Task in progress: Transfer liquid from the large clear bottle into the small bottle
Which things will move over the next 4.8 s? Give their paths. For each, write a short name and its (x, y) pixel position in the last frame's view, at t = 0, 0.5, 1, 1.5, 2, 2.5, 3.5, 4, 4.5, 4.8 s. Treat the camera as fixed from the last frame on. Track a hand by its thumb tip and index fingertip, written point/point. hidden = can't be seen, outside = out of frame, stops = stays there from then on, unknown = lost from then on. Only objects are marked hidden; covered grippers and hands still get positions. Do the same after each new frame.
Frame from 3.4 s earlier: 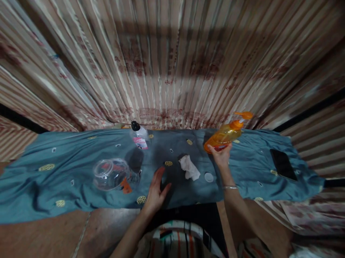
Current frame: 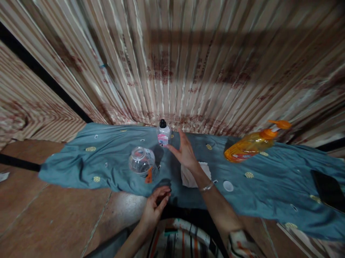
small bottle with pink label: (163, 136) (186, 146) (200, 166) stops
black bottle cap: (163, 123) (198, 132) (210, 155) (209, 157) (206, 156) (206, 158) (209, 157) stops
left hand: (168, 195)/(169, 190) (178, 189)/(174, 175) (208, 176)/(196, 155) (207, 173)/(197, 158) (202, 168)/(198, 158) (203, 169)/(198, 158) (208, 179)/(195, 158) (206, 172)/(198, 158) (204, 170)/(199, 159) (203, 168)/(198, 158)
right hand: (166, 146)/(175, 129) (184, 142)/(190, 134) (200, 160)/(209, 147) (203, 159)/(201, 153) (208, 160)/(217, 151) (211, 162)/(219, 151) (204, 161)/(207, 149) (201, 160)/(206, 149) (202, 160)/(209, 149) (206, 159)/(205, 152)

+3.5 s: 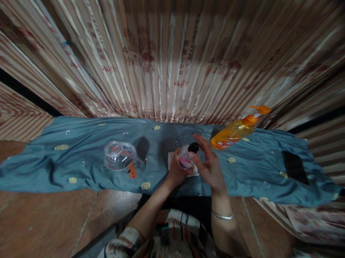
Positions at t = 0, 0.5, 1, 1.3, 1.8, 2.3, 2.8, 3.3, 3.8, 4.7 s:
black bottle cap: (194, 148) (193, 147) (193, 147) (193, 147) (193, 147) (193, 147) (220, 153) (209, 164) stops
left hand: (194, 168)/(182, 149) (192, 162)/(184, 149) (190, 160)/(185, 149) (189, 159)/(185, 149) (189, 159)/(184, 148) (190, 160)/(184, 149) (189, 160)/(184, 149) (192, 168)/(181, 149) (195, 168)/(182, 148) (182, 183)/(169, 159)
right hand: (188, 152)/(192, 139) (186, 151)/(191, 139) (186, 151)/(193, 139) (190, 150)/(190, 142) (189, 151)/(189, 141) (188, 149)/(190, 142) (215, 155)/(218, 153) (207, 165)/(208, 160) (192, 170)/(204, 153) (190, 169)/(212, 155)

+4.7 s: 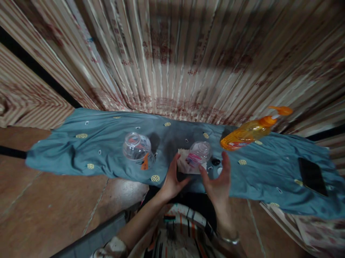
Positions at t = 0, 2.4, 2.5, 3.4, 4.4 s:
large clear bottle with orange label: (139, 150) (150, 153) (151, 153) (156, 156) (153, 160)
left hand: (190, 178)/(178, 155) (127, 163)/(135, 155) unknown
right hand: (200, 166)/(223, 154) (191, 165)/(212, 149) (189, 161)/(204, 146) (186, 159)/(194, 150) (186, 160)/(194, 152)

